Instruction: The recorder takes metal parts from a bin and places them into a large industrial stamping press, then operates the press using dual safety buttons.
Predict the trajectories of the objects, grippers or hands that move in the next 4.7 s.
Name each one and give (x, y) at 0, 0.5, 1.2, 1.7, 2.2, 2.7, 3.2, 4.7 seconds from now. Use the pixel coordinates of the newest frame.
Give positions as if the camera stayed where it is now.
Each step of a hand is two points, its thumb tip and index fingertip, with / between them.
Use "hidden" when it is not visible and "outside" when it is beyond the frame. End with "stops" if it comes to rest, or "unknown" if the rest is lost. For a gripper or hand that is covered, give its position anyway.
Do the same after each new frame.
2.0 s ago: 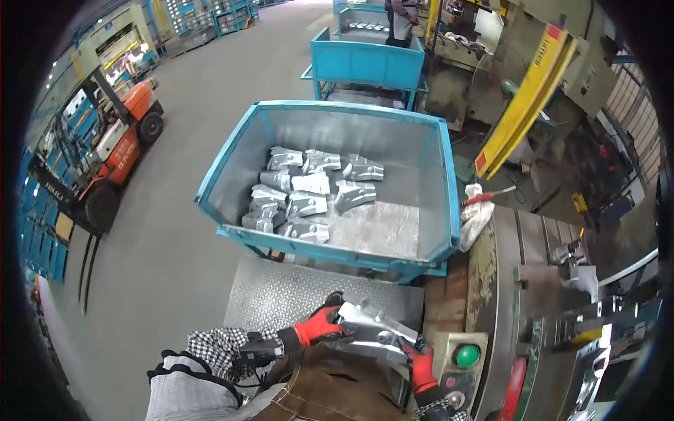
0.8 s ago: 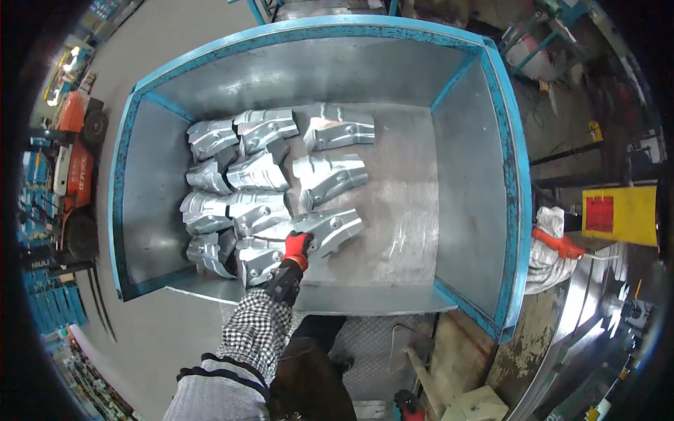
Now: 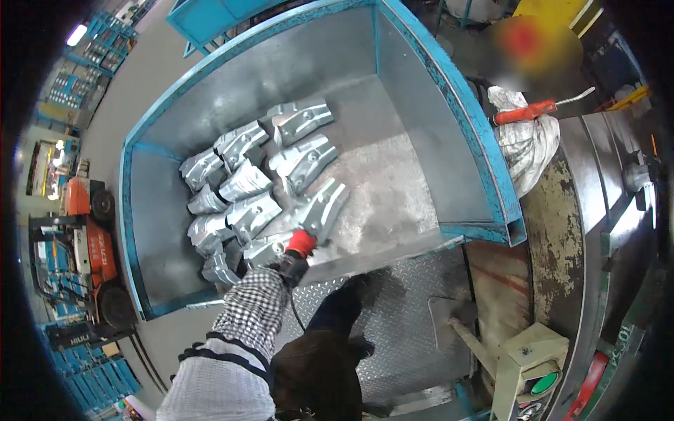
small stack of stamped metal brackets: (321, 209) (352, 218) hidden hidden hidden hidden hidden hidden
left hand: (315, 237)/(306, 236) (356, 274)/(341, 275) outside outside outside outside outside outside
right hand: (395, 384)/(403, 377) outside outside outside outside outside outside outside

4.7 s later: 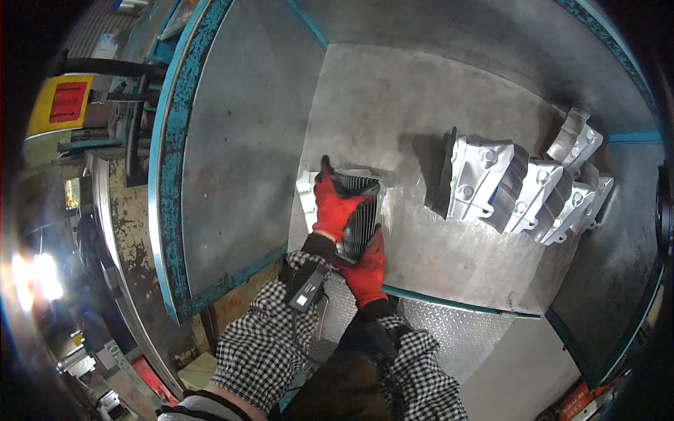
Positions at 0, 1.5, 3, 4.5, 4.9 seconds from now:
thick stack of nested metal brackets: (345, 214) (360, 247) (368, 251) (371, 259) (372, 263)
left hand: (365, 194)/(323, 156) (343, 239)/(337, 219) (364, 239)/(369, 215) (335, 304)/(315, 259) (308, 273)/(317, 259)
right hand: (331, 257)/(377, 226) (385, 275)/(383, 262) (408, 275)/(394, 264) (394, 267)/(390, 257) (408, 251)/(403, 241)

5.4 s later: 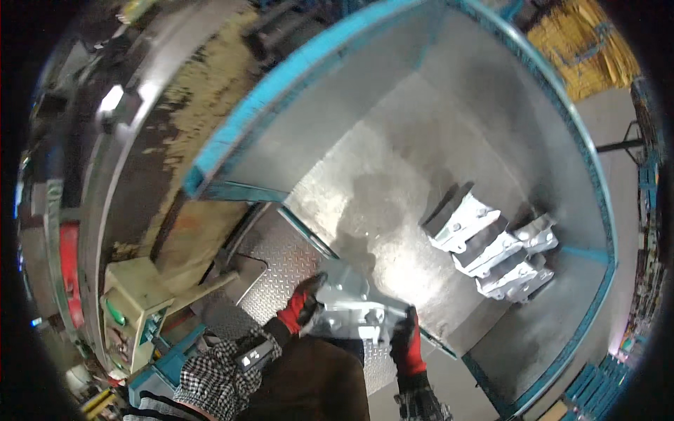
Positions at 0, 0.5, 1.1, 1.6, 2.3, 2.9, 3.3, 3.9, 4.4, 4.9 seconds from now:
thick stack of nested metal brackets: (358, 307) (304, 345) (139, 81) (131, 69) (132, 84) (137, 77) (95, 89) (101, 97) stops
left hand: (321, 293)/(325, 276) (204, 329)/(225, 316) (79, 97)/(95, 93) (65, 89)/(65, 96) (76, 108)/(61, 91) (92, 99)/(75, 83) (71, 112)/(57, 91) (82, 354)/(65, 328) (89, 373)/(73, 357) (92, 379)/(79, 368)
right hand: (407, 318)/(397, 308) (359, 379)/(357, 348) (172, 24)/(182, 34) (173, 24)/(191, 30) (177, 53)/(181, 60) (174, 52)/(197, 47) (122, 115)/(103, 60) (104, 107)/(94, 53) unknown

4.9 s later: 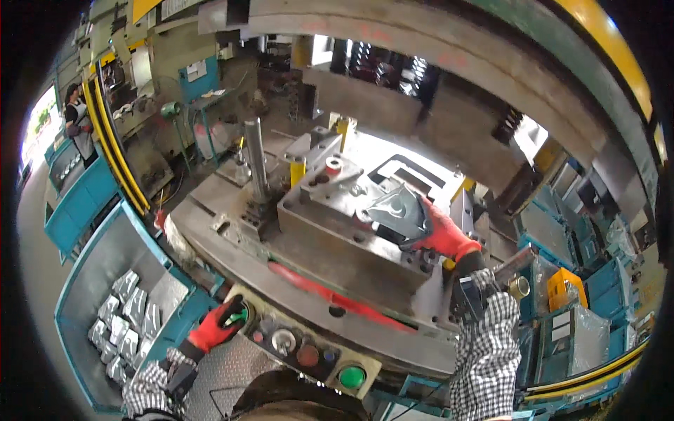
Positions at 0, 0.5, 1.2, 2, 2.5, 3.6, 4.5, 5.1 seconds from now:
stamped silver metal bracket: (398, 212) (361, 192) (354, 193) (354, 193) hidden (372, 198) (387, 202) (371, 187)
left hand: (240, 326)/(236, 295) (184, 313)/(183, 299) (237, 318)/(235, 315) (233, 310)/(226, 302) (232, 308)/(228, 300) (374, 210)/(393, 194) (384, 199)/(396, 193) (335, 197)/(373, 177)
right hand: (409, 250)/(419, 195) (381, 206)/(380, 182) (361, 389)/(375, 375) (350, 377)/(376, 367) (348, 376)/(371, 366) (359, 391)/(374, 386) (503, 352)/(520, 345) (480, 351)/(508, 320)

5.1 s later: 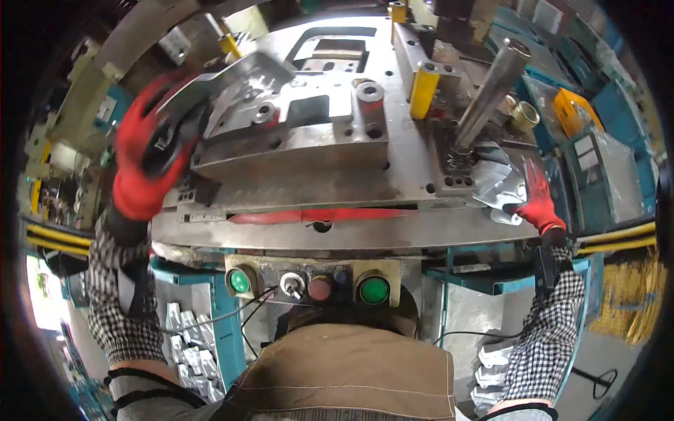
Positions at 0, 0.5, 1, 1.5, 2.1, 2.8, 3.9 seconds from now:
stamped silver metal bracket: (219, 86) (275, 257) (307, 252) (296, 260) stops
stamped silver metal bracket: hidden (495, 178) (496, 178) (496, 179) (488, 237) (277, 91) (257, 100)
left hand: (184, 134)/(197, 78) (294, 276)/(307, 250) (311, 272)/(315, 239) (287, 275)/(301, 239) (292, 268)/(306, 237) (250, 298)/(231, 269) (250, 278)/(230, 264)
right hand: (509, 207)/(528, 160) (498, 215)/(513, 163) (502, 211)/(511, 160) (507, 209)/(514, 160) (491, 273)/(520, 187) (309, 89)/(297, 66) (383, 284)/(407, 258)

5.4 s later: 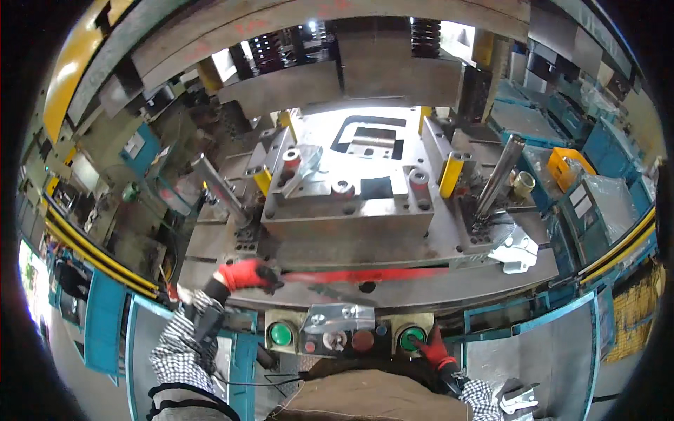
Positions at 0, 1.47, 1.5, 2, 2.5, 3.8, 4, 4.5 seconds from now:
stamped silver metal bracket: (319, 175) (329, 309) (329, 311) (337, 311) (341, 315) (335, 320) stops
stamped silver metal bracket: hidden (502, 233) (503, 233) (506, 258) (354, 150) (315, 173) stops
left hand: (266, 288)/(269, 273) (337, 336)/(354, 298) (339, 335)/(355, 298) (350, 315)/(364, 299) (346, 323)/(352, 291) (276, 339)/(261, 325) (277, 342)/(260, 328) (274, 337)/(258, 320)
right hand: (409, 340)/(432, 318) (511, 264)/(520, 217) (512, 264)/(521, 218) (503, 292)/(515, 227) (383, 171)/(366, 130) (402, 344)/(419, 317) stops

